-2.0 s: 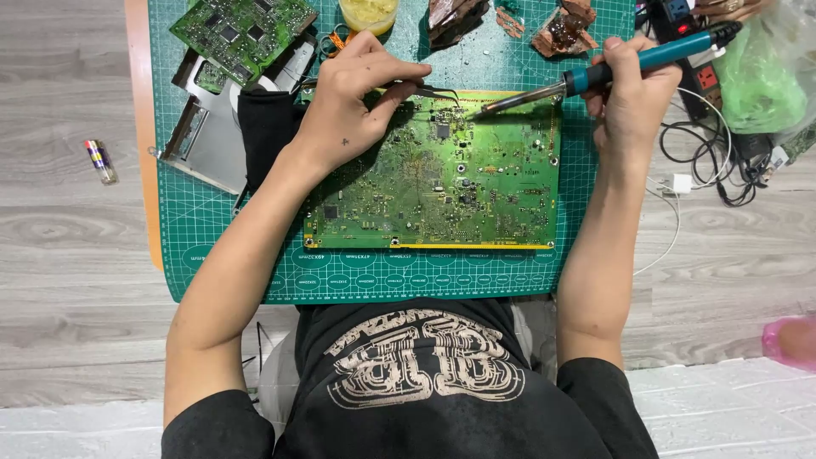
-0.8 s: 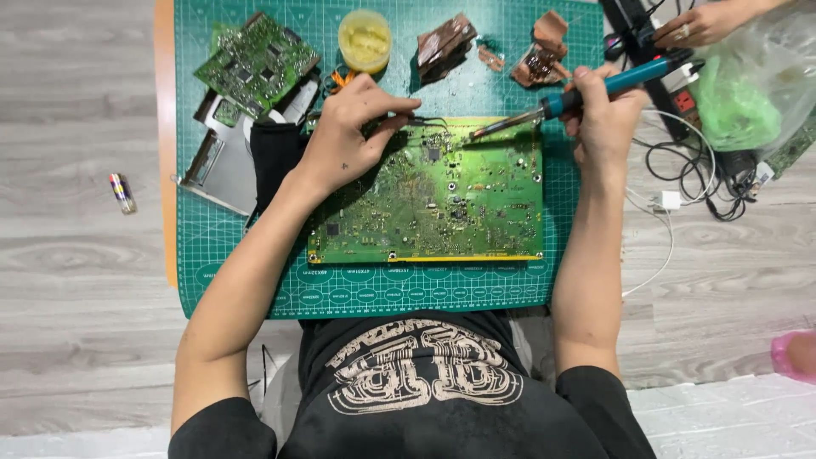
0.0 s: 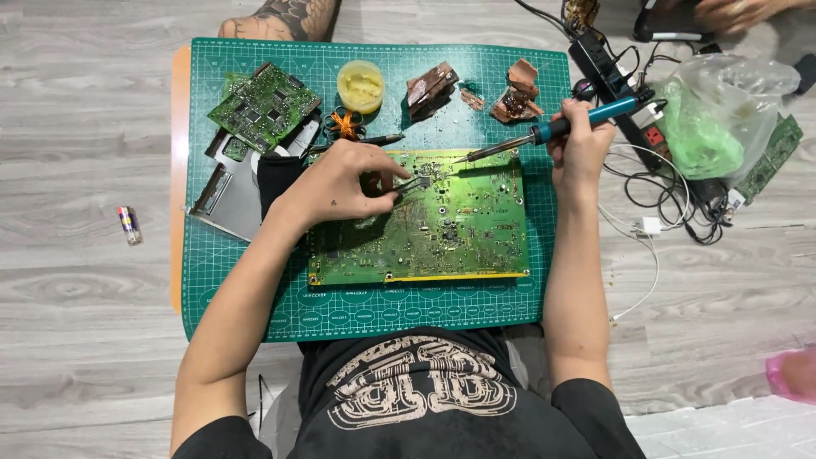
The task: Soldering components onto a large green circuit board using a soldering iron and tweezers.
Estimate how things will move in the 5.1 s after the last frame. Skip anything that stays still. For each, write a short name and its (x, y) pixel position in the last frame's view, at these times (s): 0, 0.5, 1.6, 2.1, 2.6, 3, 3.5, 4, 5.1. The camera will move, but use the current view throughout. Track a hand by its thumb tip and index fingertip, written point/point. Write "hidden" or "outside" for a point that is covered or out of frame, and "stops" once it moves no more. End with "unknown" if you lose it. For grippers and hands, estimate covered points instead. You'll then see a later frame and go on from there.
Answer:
teal soldering iron: (553, 129) (555, 130) (561, 139) (561, 126) (561, 124) (582, 120) (566, 94) (498, 127) (448, 102)
curved metal tweezers: (403, 186) (401, 194) (399, 197) (394, 202) (385, 208) stops
left hand: (393, 193)/(409, 178) (392, 199)/(398, 191) (400, 192)/(396, 184) (407, 191)/(444, 182) (429, 406)/(501, 450) (426, 386)/(463, 442) (527, 172)/(522, 152) (521, 162)/(513, 140) (466, 133)/(467, 109)
right hand: (573, 100)/(567, 119) (570, 98)/(563, 117) (580, 113)/(570, 118) (583, 101)/(574, 106) (581, 106)/(577, 104) (608, 101)/(601, 105) (608, 109)/(587, 97) (534, 167)/(513, 165) (564, 275)/(578, 266)

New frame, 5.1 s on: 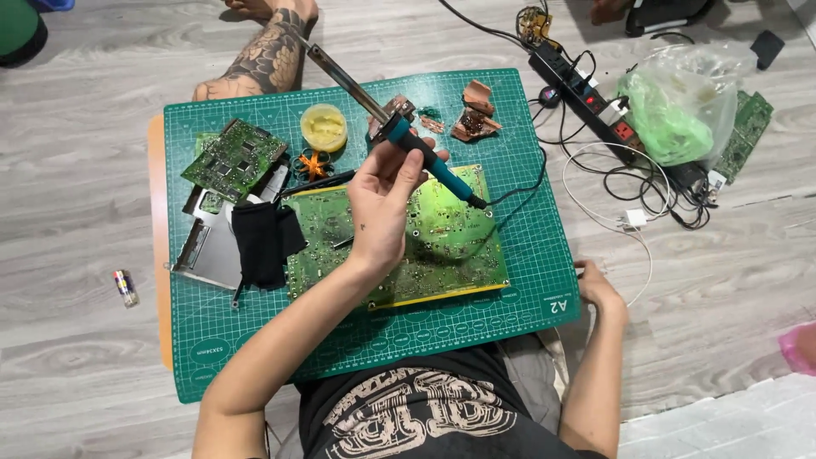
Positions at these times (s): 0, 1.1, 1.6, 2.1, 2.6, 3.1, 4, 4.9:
teal soldering iron: (396, 129) (401, 126) (403, 126) (403, 127) (422, 118) (432, 114) (498, 110) (495, 163)
curved metal tweezers: (348, 241) (348, 241) (348, 241) (348, 241) (348, 241) (348, 241) (353, 238) (334, 212)
left hand: (419, 154)/(416, 133) (429, 155)/(428, 137) (430, 157)/(429, 138) (432, 156)/(430, 137) (449, 137)/(443, 123) (452, 139)/(450, 125) (366, 242)/(356, 230) (341, 211)/(343, 205)
right hand: (562, 281)/(575, 269) (559, 269)/(573, 262) (566, 248)/(579, 247) (570, 231)/(582, 236) (485, 290)/(473, 259) (465, 143)/(472, 132) (529, 110)/(521, 111) (511, 135)/(505, 151)

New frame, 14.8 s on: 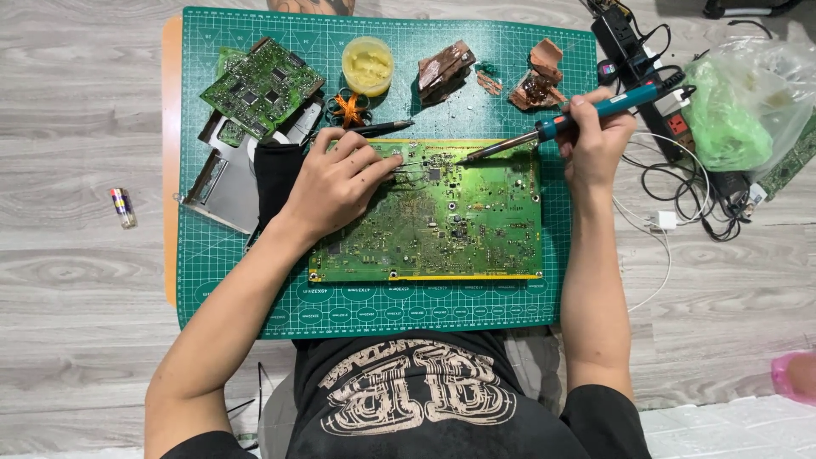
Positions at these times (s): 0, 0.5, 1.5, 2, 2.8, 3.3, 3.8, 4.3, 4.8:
right hand: (579, 95)/(572, 112) (583, 95)/(576, 113) (585, 97)/(577, 115) (577, 98)/(570, 116) (584, 101)/(578, 117) (582, 100)/(576, 116) (590, 97)/(588, 111) (573, 99)/(574, 116) (566, 103)/(567, 118)

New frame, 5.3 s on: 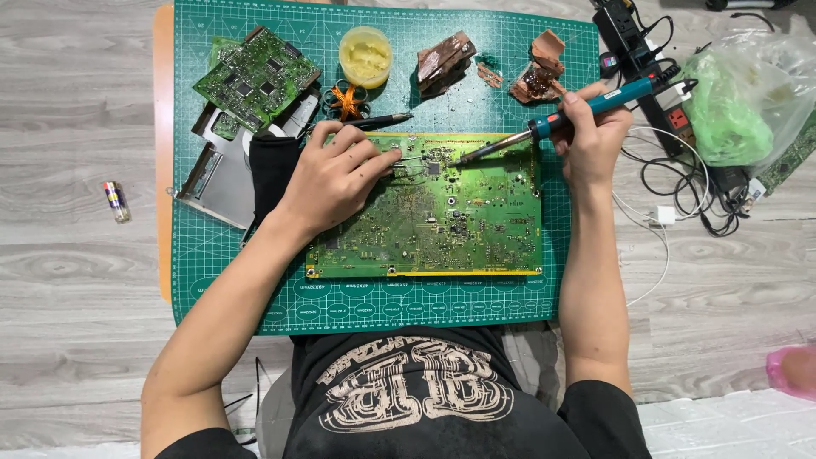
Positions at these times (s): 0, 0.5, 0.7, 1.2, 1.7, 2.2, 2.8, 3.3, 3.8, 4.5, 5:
teal soldering iron: (557, 122) (554, 123) (553, 122) (551, 124) (548, 123) (550, 125) (549, 122) (553, 117) (556, 105) (558, 100) (559, 97)
curved metal tweezers: (394, 163) (394, 163) (394, 163) (392, 164) (392, 164) (391, 164) (392, 163) (391, 161) (393, 151) stops
left hand: (388, 159)/(395, 149) (387, 159)/(396, 147) (387, 159)/(394, 148) (390, 156)/(394, 151) (391, 155)/(395, 151) (389, 156)/(393, 151) (391, 155)/(394, 151) (390, 152)/(392, 148) (391, 146)/(399, 136) (393, 142)/(399, 134) (392, 140)/(394, 134)
right hand: (570, 97)/(570, 110) (565, 98)/(566, 109) (565, 97)/(568, 109) (567, 95)/(562, 110) (561, 93)/(558, 106) (565, 93)/(562, 109) (563, 92)/(558, 107) (567, 87)/(563, 103) (569, 76)/(564, 91) (573, 70)/(567, 86) (576, 67)/(569, 84)

